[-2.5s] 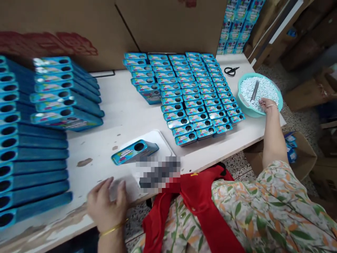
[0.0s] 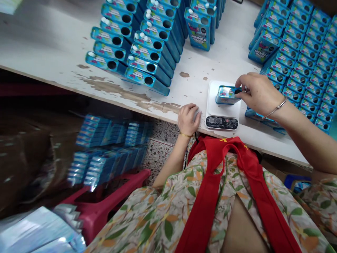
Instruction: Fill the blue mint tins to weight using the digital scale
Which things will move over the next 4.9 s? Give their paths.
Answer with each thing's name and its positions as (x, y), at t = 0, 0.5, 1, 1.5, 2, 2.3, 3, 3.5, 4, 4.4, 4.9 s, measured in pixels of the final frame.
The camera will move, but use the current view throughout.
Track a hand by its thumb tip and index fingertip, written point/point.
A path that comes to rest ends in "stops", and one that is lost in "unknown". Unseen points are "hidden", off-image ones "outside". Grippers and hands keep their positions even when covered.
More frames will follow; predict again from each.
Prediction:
blue mint tin: (228, 95) (228, 95) (228, 95) (228, 95) (228, 95) (228, 95) (246, 68) (261, 58) stops
blue mint tin: (198, 30) (198, 30) (198, 30) (198, 30) (198, 30) (198, 30) (198, 30) (196, 29) (217, 65) (233, 99) (228, 96)
handful of white mints: (244, 89) (239, 89) (244, 83) (250, 128) (244, 139) (245, 139) (246, 139) (246, 139) (247, 138) (245, 143) (251, 128)
left hand: (200, 113)/(199, 108) (200, 112)/(199, 108) (200, 112)/(199, 108) (200, 112)/(198, 108) (242, 113)/(244, 96) (210, 101)/(210, 83) (241, 74)/(246, 63) (232, 45)/(232, 26) (222, 67)/(220, 66) (235, 100)/(239, 91) (195, 106)/(192, 101)
right hand: (235, 93)/(232, 89) (241, 89)/(230, 90) (241, 83)/(236, 81) (249, 125)/(248, 122) (243, 134)/(241, 131) (246, 132)/(243, 133) (247, 132)/(242, 133) (246, 133)/(243, 134) (249, 135)/(247, 133) (248, 140)/(245, 137) (247, 125)/(247, 127)

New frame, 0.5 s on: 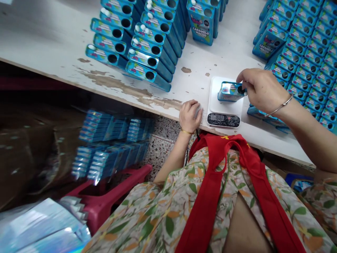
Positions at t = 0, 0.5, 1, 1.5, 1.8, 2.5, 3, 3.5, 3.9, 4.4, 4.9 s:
blue mint tin: (231, 91) (231, 91) (231, 91) (231, 91) (231, 91) (251, 64) (266, 53) stops
blue mint tin: (201, 23) (201, 23) (201, 23) (201, 23) (201, 23) (201, 23) (200, 21) (221, 60) (236, 96) (232, 92) (232, 92)
handful of white mints: (243, 85) (248, 78) (253, 126) (246, 137) (247, 137) (248, 137) (248, 137) (249, 136) (247, 141) (254, 126) (248, 87)
left hand: (202, 109)/(201, 105) (202, 109)/(201, 105) (202, 109)/(200, 104) (245, 110)/(248, 93) (212, 97)/(213, 79) (245, 70)/(251, 59) (237, 39)/(237, 19) (226, 63)/(224, 61) (238, 97)/(243, 88) (196, 102)/(194, 97) (195, 102)/(195, 99)
right hand: (245, 85)/(234, 86) (245, 79)/(241, 76) (252, 123)/(251, 120) (245, 132)/(243, 129) (249, 130)/(245, 131) (249, 130)/(244, 131) (248, 131)/(245, 132) (251, 133)/(249, 131) (250, 138)/(246, 135) (250, 123)/(250, 125) (240, 89)/(238, 90)

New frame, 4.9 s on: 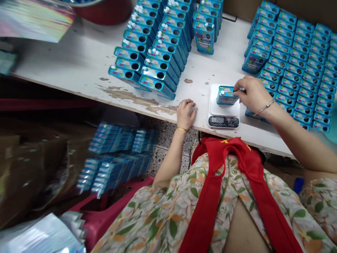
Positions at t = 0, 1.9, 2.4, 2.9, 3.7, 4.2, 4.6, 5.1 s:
handful of white mints: hidden outside (294, 85) (239, 90) (253, 85) (241, 85) (240, 84) (254, 88)
right hand: (235, 92)/(233, 93) outside (293, 80)/(293, 76) (239, 91)/(233, 93) (247, 84)/(250, 81) (233, 87)/(234, 85) (230, 89)/(233, 84) (249, 82)/(249, 82)

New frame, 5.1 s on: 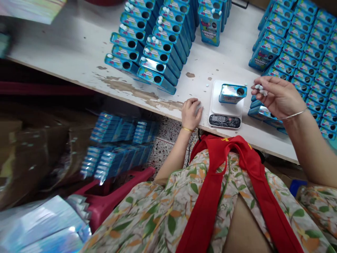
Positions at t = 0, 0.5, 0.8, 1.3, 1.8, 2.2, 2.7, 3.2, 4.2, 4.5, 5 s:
blue mint tin: (233, 93) (233, 93) (233, 93) (233, 93) (233, 93) (233, 93) (235, 89) (260, 64) stops
blue mint tin: (210, 27) (210, 27) (210, 27) (210, 27) (210, 27) (210, 27) (210, 27) (210, 27) (236, 95) (233, 93) (233, 93)
handful of white mints: (260, 89) (258, 98) (251, 87) (308, 118) (307, 126) (276, 128) (254, 136) (257, 140) (253, 140) (251, 142) (261, 96)
left hand: (202, 107)/(201, 103) (208, 85)/(211, 84) (222, 80)/(223, 71) (241, 76)/(239, 75) (242, 68)/(243, 70) (250, 92)/(243, 95) (234, 92)/(237, 83) (254, 62)/(256, 44) (238, 97)/(236, 95) (221, 85)/(217, 81) (212, 94)/(211, 91)
right hand: (256, 83)/(255, 82) (255, 95)/(256, 93) (245, 85)/(244, 84) (309, 109)/(309, 108) (308, 115)/(305, 120) (275, 119)/(270, 122) (256, 128)/(248, 127) (257, 131)/(251, 133) (252, 138)/(249, 134) (249, 139)/(246, 137) (250, 98)/(249, 96)

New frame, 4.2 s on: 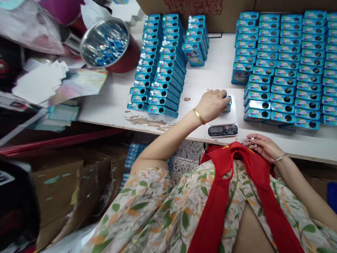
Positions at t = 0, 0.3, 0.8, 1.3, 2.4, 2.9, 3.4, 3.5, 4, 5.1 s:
handful of white mints: (252, 143) (251, 144) (243, 100) (230, 95) hidden hidden hidden hidden hidden hidden
handful of white mints: hidden hidden hidden hidden hidden hidden (274, 88) (243, 90) (229, 93) (225, 94)
left hand: (228, 106)/(226, 104) (205, 101)/(202, 98) (202, 109)/(202, 107) (203, 113)/(204, 112) (191, 109)/(189, 104) (198, 120)/(196, 117) stops
right hand: (250, 140)/(248, 137) (247, 143)/(246, 140) (233, 105)/(233, 103) (225, 101)/(221, 97) unknown

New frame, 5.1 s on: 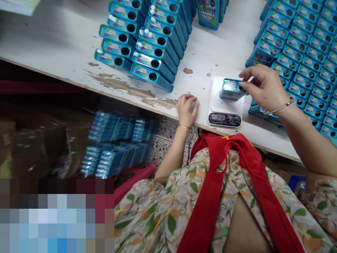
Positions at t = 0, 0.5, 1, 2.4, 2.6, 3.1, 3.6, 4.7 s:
handful of white mints: (244, 80) (248, 77) (253, 82) hidden hidden hidden hidden hidden
handful of white mints: hidden hidden hidden hidden outside (284, 81) (249, 85) (253, 78)
right hand: (238, 84)/(238, 81) (244, 78)/(246, 74) (248, 81)/(252, 80) unknown

